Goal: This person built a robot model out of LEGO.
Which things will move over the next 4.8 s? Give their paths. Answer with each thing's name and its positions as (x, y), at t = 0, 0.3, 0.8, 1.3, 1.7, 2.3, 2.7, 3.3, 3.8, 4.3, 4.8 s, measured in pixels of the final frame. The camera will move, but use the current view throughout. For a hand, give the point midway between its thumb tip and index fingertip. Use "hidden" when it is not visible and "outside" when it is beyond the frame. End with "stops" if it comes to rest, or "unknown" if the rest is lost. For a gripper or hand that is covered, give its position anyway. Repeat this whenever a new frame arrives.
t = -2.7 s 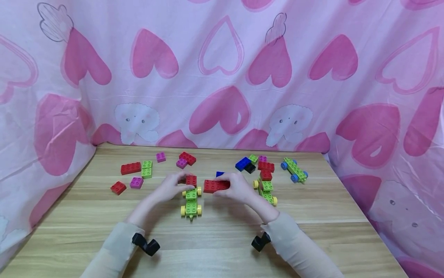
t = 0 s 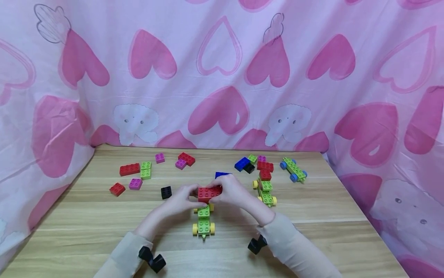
left hand: (207, 202) (207, 202) (208, 201) (208, 201) (208, 201) (208, 202) (207, 195) (222, 189) (233, 192) stops
right hand: (207, 196) (207, 197) (207, 197) (207, 198) (208, 197) (207, 197) (219, 183) (260, 168) (264, 172) (266, 175) (262, 179)

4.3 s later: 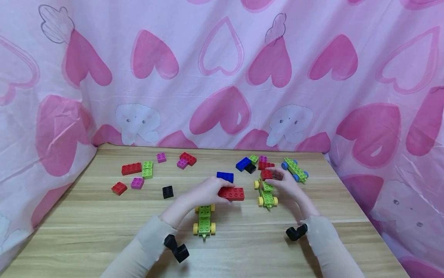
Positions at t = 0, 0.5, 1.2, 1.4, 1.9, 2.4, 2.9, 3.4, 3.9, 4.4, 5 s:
green brick car base with yellow wheels: (267, 192) (262, 196) (245, 209) (243, 212) (238, 215) stops
right hand: (267, 176) (263, 179) (244, 192) (242, 194) (236, 196) stops

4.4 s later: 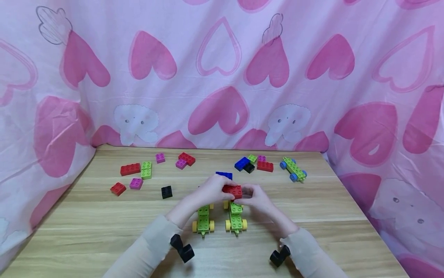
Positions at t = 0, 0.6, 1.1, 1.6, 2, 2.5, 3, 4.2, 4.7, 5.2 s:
black square brick: (166, 192) (166, 192) (166, 192) (166, 192) (166, 192) (166, 192) (166, 191) (174, 186) (185, 184) (191, 185)
left hand: (237, 193) (237, 193) (238, 194) (221, 186) (193, 177) (175, 181) (171, 191) (178, 187) (189, 184) (196, 186)
right hand: (234, 198) (234, 197) (234, 197) (232, 191) (220, 188) (212, 192) stops

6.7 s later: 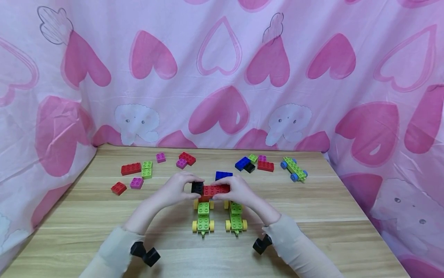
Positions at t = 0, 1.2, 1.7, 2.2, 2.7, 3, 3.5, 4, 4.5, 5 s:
left hand: (202, 189) (203, 190) (204, 189) (214, 185) (227, 183) (230, 185) (233, 191) (231, 193) stops
right hand: (211, 192) (211, 192) (213, 190) (230, 174) (255, 162) (255, 164) (251, 167) (250, 168) (251, 173) (248, 174)

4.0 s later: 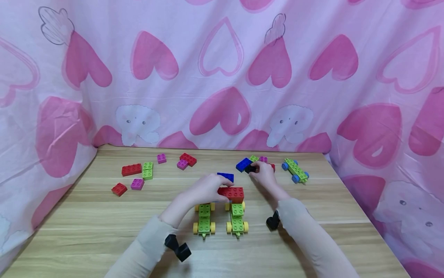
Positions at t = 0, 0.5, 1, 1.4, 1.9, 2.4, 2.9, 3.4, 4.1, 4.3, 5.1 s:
black square brick: (251, 169) (251, 173) (250, 175) (252, 178) (248, 180) (246, 186) stops
right hand: (251, 170) (252, 174) (250, 175) (251, 178) (248, 180) (246, 187) (245, 190) (243, 190) (243, 191) (243, 191) (237, 189)

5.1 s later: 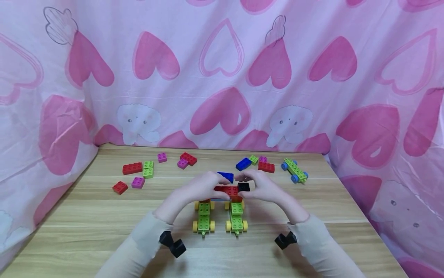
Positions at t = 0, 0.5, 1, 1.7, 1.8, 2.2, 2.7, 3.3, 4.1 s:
lime green square brick: (148, 174) (148, 174) (149, 173) (149, 172) (148, 172) (149, 172) (156, 175) (158, 176) (184, 167)
left hand: (231, 192) (204, 174) (168, 162) (152, 171) (151, 172) (151, 172) (158, 176) (162, 177) (188, 168)
right hand: (237, 187) (227, 191) stops

